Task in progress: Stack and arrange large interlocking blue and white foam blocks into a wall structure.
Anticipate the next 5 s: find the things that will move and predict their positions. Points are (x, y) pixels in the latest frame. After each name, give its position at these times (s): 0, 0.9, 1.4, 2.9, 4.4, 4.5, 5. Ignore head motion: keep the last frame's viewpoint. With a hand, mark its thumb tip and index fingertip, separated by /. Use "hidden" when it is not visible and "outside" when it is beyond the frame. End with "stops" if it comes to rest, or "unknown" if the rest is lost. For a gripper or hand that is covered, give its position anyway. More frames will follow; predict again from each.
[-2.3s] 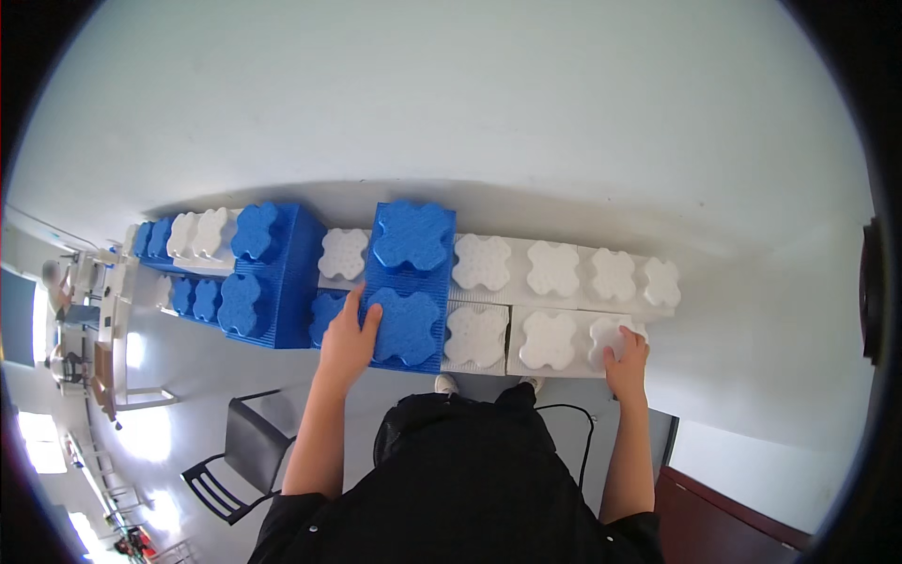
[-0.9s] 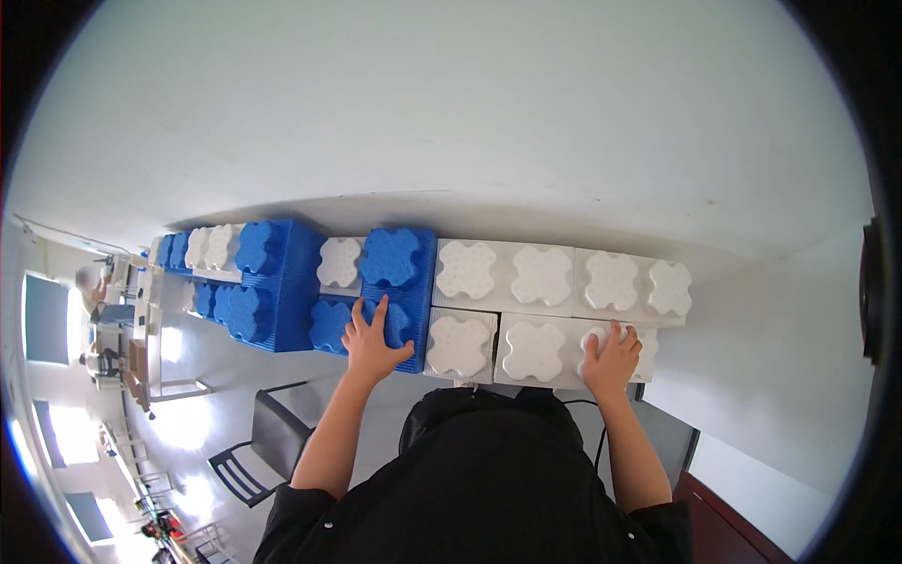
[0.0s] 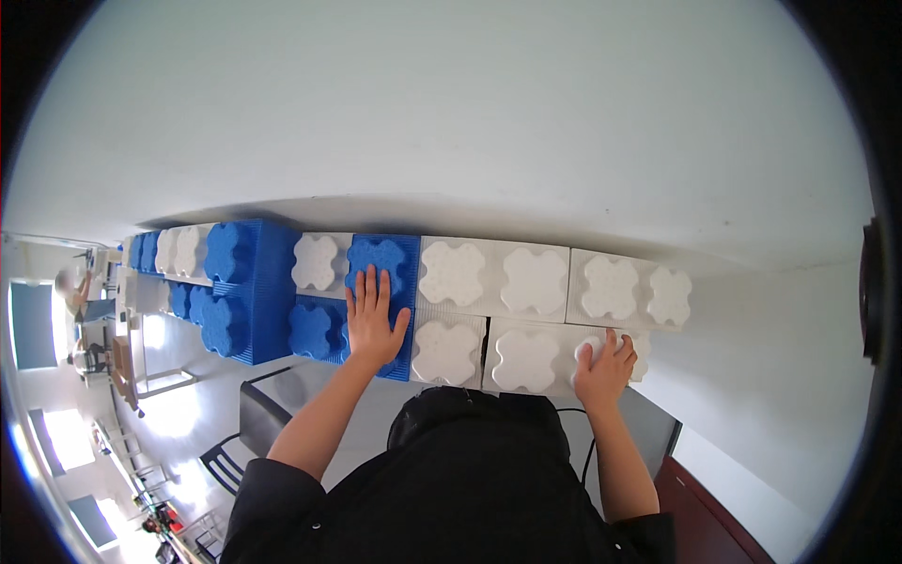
left hand: (405, 314)/(381, 274) (475, 328)/(471, 291) (479, 328)/(474, 291) (582, 378)/(600, 363) (504, 387)/(545, 343) (506, 390)/(546, 343) (532, 389)/(581, 338)
right hand: (588, 350)/(611, 330) (526, 372)/(504, 325) (521, 364)/(501, 330) (612, 310)/(657, 263) (616, 315)/(660, 269) stops

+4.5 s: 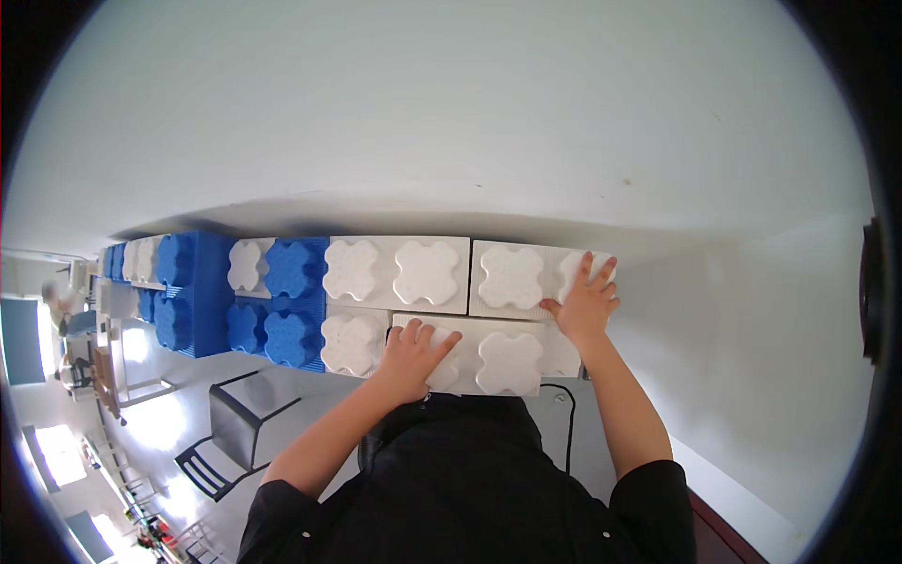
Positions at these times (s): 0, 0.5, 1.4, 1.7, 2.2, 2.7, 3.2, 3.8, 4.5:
white two-stud foam block: (467, 357) (469, 353) (462, 355) (466, 358) (481, 354) (471, 357) (474, 355) (465, 358) (257, 322)
left hand: (423, 382)/(459, 334) (450, 382)/(494, 328) (504, 387)/(539, 350) (386, 318)/(381, 283) (388, 319)/(385, 285) (391, 318)/(386, 285) (496, 377)/(512, 340) (503, 390)/(546, 352) (189, 388)/(135, 329)
right hand: (545, 306)/(593, 255) (549, 305)/(595, 255) (546, 303)/(591, 251) (562, 308)/(601, 256) (440, 375)/(411, 323) (455, 372)/(420, 328) (577, 294)/(600, 290) (560, 299)/(584, 295) (562, 300)/(581, 300)

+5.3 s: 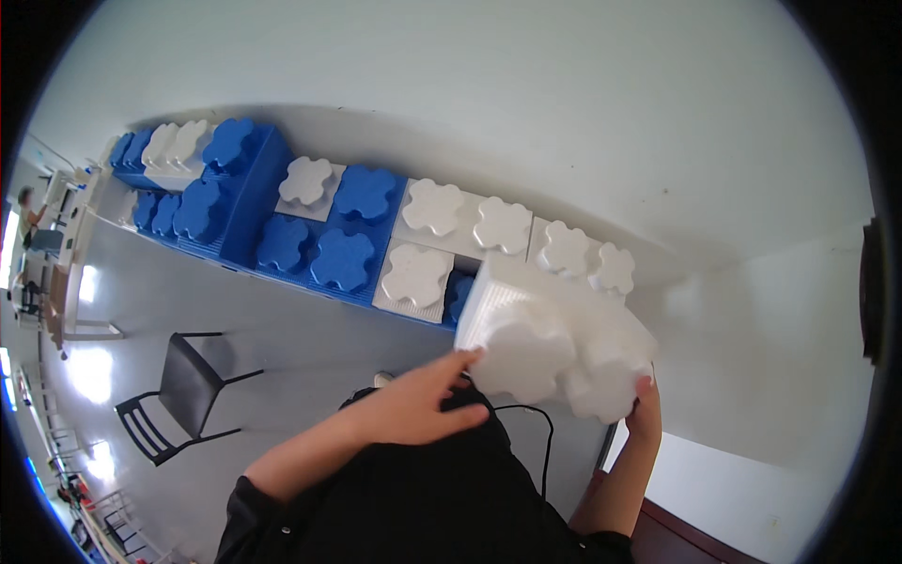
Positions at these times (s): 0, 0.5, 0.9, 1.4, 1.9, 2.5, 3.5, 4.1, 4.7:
white two-stud foam block: (554, 345) (571, 411) (528, 330) (515, 308) (518, 326) (510, 313) (515, 319) (513, 308) (519, 310)
left hand: (483, 412)/(480, 355) (514, 468)/(525, 411) (499, 365)/(474, 327) (477, 364)/(494, 285) (470, 375)/(502, 308) (466, 350)/(500, 292) (479, 362)/(512, 307) (485, 344)/(509, 288) (505, 322)/(504, 298)
right hand: (644, 383)/(630, 347) (660, 423)/(639, 409) (597, 321)/(577, 321) (588, 313)/(572, 324) (562, 333)/(569, 311) (568, 330)/(576, 322) (550, 293)/(550, 233) (549, 269)/(555, 232) (535, 316)/(544, 306)

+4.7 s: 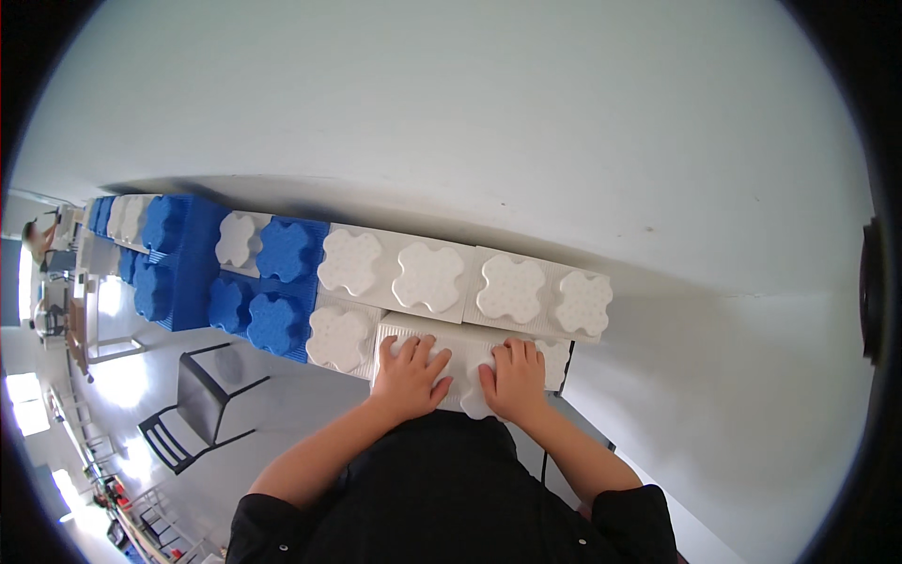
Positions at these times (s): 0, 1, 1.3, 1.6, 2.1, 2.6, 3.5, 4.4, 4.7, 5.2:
left hand: (446, 376)/(445, 350) (448, 365)/(447, 339) (451, 360)/(451, 334) (405, 363)/(409, 339) (250, 445)/(246, 436) (217, 423)/(217, 414) (138, 295)/(137, 284) (141, 252)/(141, 246) stops
right hand: (481, 369)/(495, 356) (482, 353)/(497, 345) (487, 349)/(501, 340) (493, 339)/(506, 330) (409, 331)/(425, 302) (213, 284)/(207, 257) (165, 290)/(169, 261) (161, 286)/(152, 249) (158, 285)/(150, 251) (156, 303)/(144, 258)

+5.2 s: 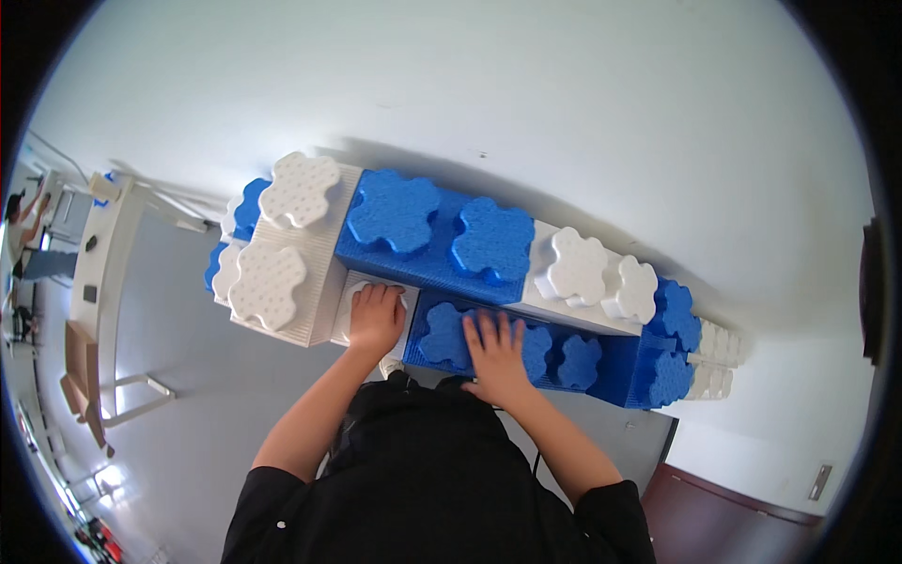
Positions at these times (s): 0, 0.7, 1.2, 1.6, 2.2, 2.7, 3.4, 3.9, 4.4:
left hand: (398, 305)/(399, 294) (418, 364)/(443, 327) (423, 371)/(442, 328) (422, 366)/(433, 323) (546, 383)/(552, 344) (558, 380)/(571, 346) (554, 383)/(562, 351) stops
right hand: (465, 387)/(464, 321) (503, 382)/(513, 323) (508, 365)/(513, 323) (540, 384)/(555, 358) (618, 385)/(655, 347) (627, 391)/(644, 329) (636, 395)/(645, 341) (632, 397)/(645, 349) (634, 398)/(648, 348)

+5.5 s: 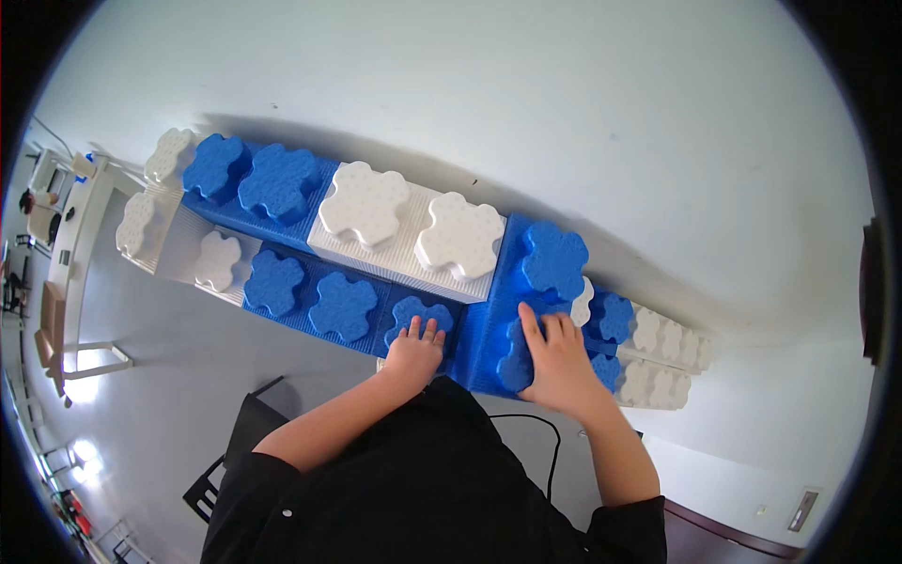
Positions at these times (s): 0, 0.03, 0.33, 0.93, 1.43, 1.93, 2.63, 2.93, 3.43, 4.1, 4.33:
left hand: (426, 355)/(436, 331) (426, 356)/(437, 330) (428, 363)/(438, 330) (432, 356)/(442, 332) (434, 359)/(443, 332) (549, 410)/(567, 358) (531, 406)/(556, 357) (525, 402)/(548, 355) (559, 382)/(569, 358) (545, 384)/(554, 357) (542, 386)/(553, 356)
right hand: (520, 390)/(523, 311) (523, 388)/(525, 308) (520, 396)/(524, 318) (530, 390)/(532, 307) (524, 378)/(538, 312) (530, 243)/(547, 228) (588, 274)/(600, 259) (583, 394)/(610, 375) (563, 395)/(579, 343) (564, 343)/(596, 309) (565, 339)/(594, 306)

